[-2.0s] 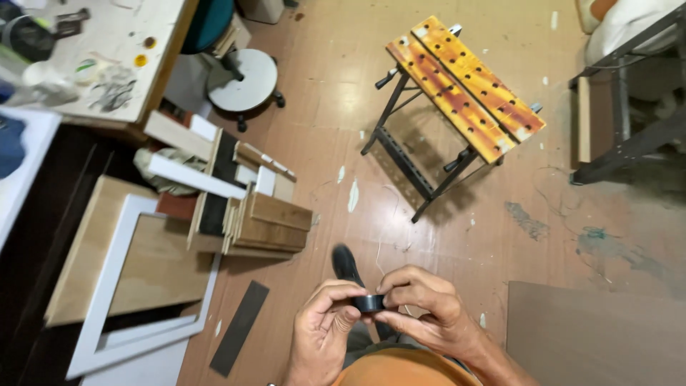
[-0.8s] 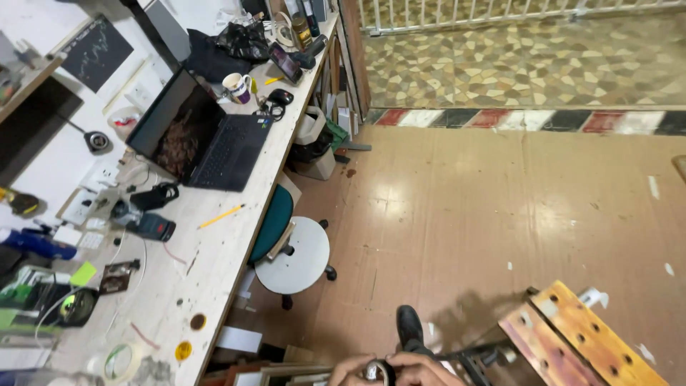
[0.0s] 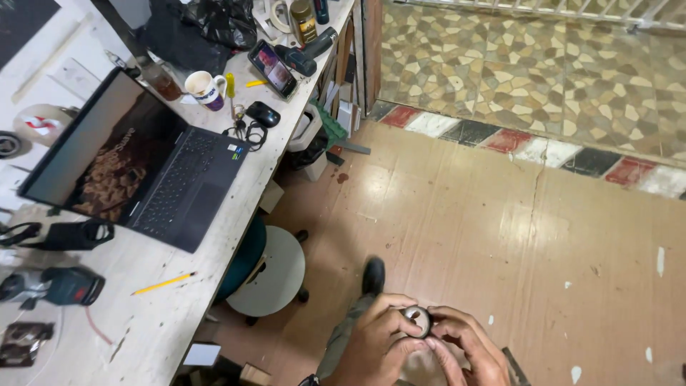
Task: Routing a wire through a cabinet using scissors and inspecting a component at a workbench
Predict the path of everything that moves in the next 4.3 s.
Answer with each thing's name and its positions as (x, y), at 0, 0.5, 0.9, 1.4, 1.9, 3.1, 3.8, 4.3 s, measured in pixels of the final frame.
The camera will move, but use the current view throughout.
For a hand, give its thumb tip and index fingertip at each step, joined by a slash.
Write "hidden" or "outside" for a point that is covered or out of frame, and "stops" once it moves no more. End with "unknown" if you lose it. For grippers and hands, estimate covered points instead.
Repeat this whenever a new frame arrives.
black electrical tape roll: (416, 322) (408, 141) (368, 108) (386, 94) (385, 124) (372, 125) stops
left hand: (420, 337)/(414, 334) (414, 148)/(407, 147) (381, 115)/(374, 116) (398, 101)/(394, 102) (401, 127)/(394, 126) (387, 131)/(381, 132) stops
right hand: (431, 340)/(431, 333) (420, 155)/(421, 147) (382, 104)/(381, 102) (396, 78)/(394, 82) (397, 114)/(389, 110) (384, 116)/(379, 110) (383, 112)/(377, 110) (385, 110)/(385, 115)

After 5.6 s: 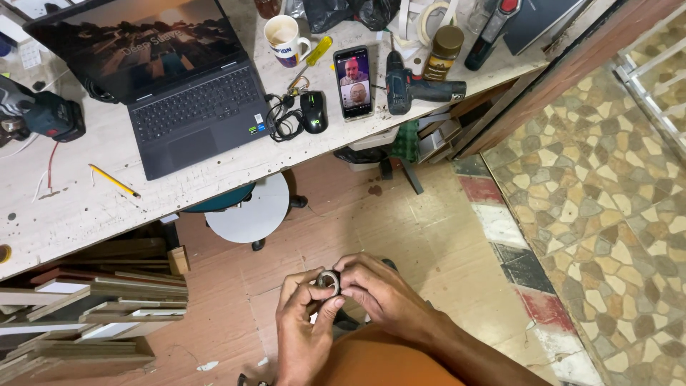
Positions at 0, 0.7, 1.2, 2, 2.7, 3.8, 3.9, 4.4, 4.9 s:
black electrical tape roll: (328, 283) (331, 286) (341, 290) (354, 301) (354, 298) (353, 303) stops
left hand: (341, 298)/(337, 292) (344, 300)/(338, 294) (351, 306)/(345, 300) (359, 316)/(353, 315) (361, 317)/(355, 314) (360, 321)/(352, 319) (360, 321)/(353, 318) (362, 319)/(356, 317) (364, 321)/(359, 317)
right hand: (343, 289)/(344, 289) (346, 296)/(340, 280) (362, 288)/(363, 284) (373, 304)/(374, 295) (378, 288)/(369, 279) (378, 270)/(370, 275) (381, 270)/(377, 281) (379, 267)/(373, 281) (383, 282)/(379, 293)

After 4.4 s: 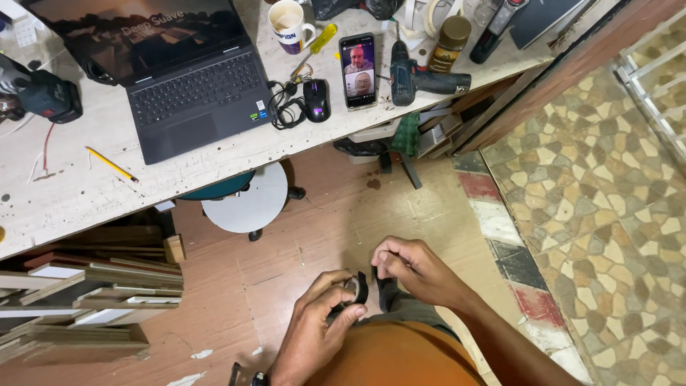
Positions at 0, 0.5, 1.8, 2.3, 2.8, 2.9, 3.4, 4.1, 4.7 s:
black electrical tape roll: (356, 288) (358, 291) (358, 288) (358, 291) (357, 298) (356, 299) (358, 304) (347, 298) (355, 284)
left hand: (362, 306)/(356, 304) (364, 308)/(359, 305) (364, 305)/(357, 302) (365, 308)/(358, 306) (362, 315)/(357, 311) (362, 316)/(356, 312) (367, 325)/(359, 319) (360, 318)/(344, 312) (347, 308)/(334, 296)
right hand: (380, 255)/(374, 269) (383, 270)/(380, 281) (381, 259)/(374, 274) (384, 267)/(389, 283) (384, 268)/(386, 286) (385, 268)/(380, 284) (368, 283)/(350, 279) (364, 283)/(354, 280) (354, 293)/(342, 277)

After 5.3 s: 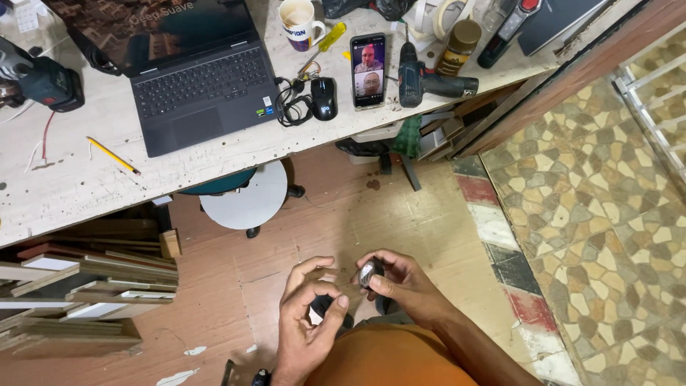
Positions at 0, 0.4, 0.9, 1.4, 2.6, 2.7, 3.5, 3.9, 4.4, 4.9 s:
left hand: (344, 297)/(342, 297) (343, 294)/(348, 287) (359, 301)/(350, 303) (346, 292)/(345, 262) (365, 302)/(364, 287) (365, 303)/(364, 289) (361, 301)/(359, 280) (362, 301)/(359, 281) (362, 302)/(361, 282) (364, 305)/(364, 290)
right hand: (369, 280)/(357, 267) (370, 278)/(357, 266) (370, 279)/(358, 266) (369, 281)/(357, 268) (365, 294)/(352, 278) (365, 294)/(352, 279) (362, 293)/(352, 278) (363, 294)/(352, 277) (358, 300)/(352, 281) (365, 302)/(355, 286)

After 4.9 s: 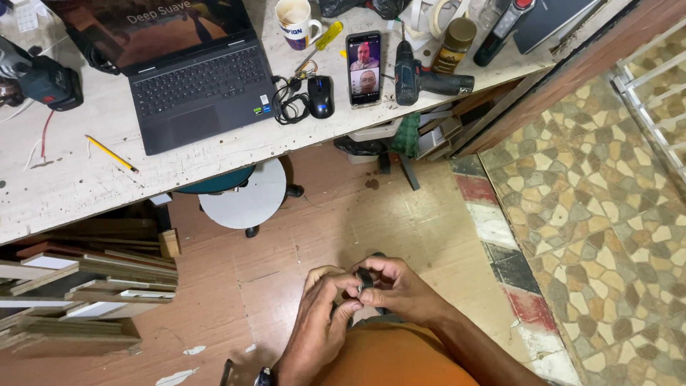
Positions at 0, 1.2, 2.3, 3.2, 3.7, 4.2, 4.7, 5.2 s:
black electrical tape roll: (363, 282) (359, 284) (364, 283) (356, 306) (357, 306) (357, 305) (353, 307) (350, 303)
left hand: (359, 300)/(359, 286) (344, 302)/(352, 279) (350, 305)/(334, 261) (353, 299)/(360, 286) (358, 293)/(369, 286) (357, 289)/(369, 284) (360, 298)/(365, 285) (353, 287)/(356, 277)
right hand: (361, 298)/(351, 282) (346, 307)/(349, 291) (357, 310)/(355, 270) (353, 314)/(349, 294) (352, 316)/(347, 291) (352, 317)/(345, 288) (348, 314)/(344, 293) (347, 310)/(339, 286)

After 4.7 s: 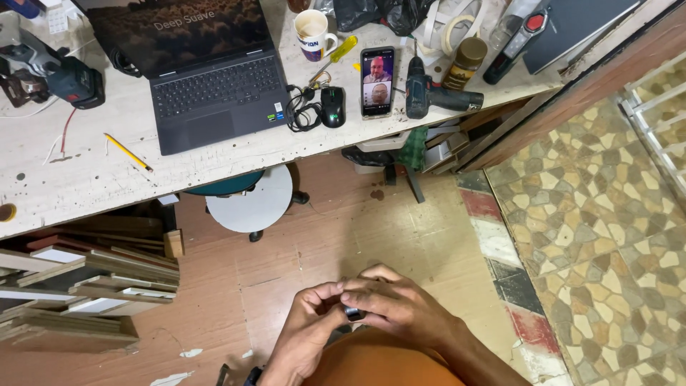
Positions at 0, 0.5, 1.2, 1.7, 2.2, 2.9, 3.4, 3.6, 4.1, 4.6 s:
left hand: (361, 303)/(366, 291) (354, 293)/(358, 283) (356, 297)/(358, 285) (354, 297)/(355, 283) (350, 295)/(349, 286) (355, 293)/(361, 283) (351, 295)/(362, 285) (354, 293)/(363, 286) stops

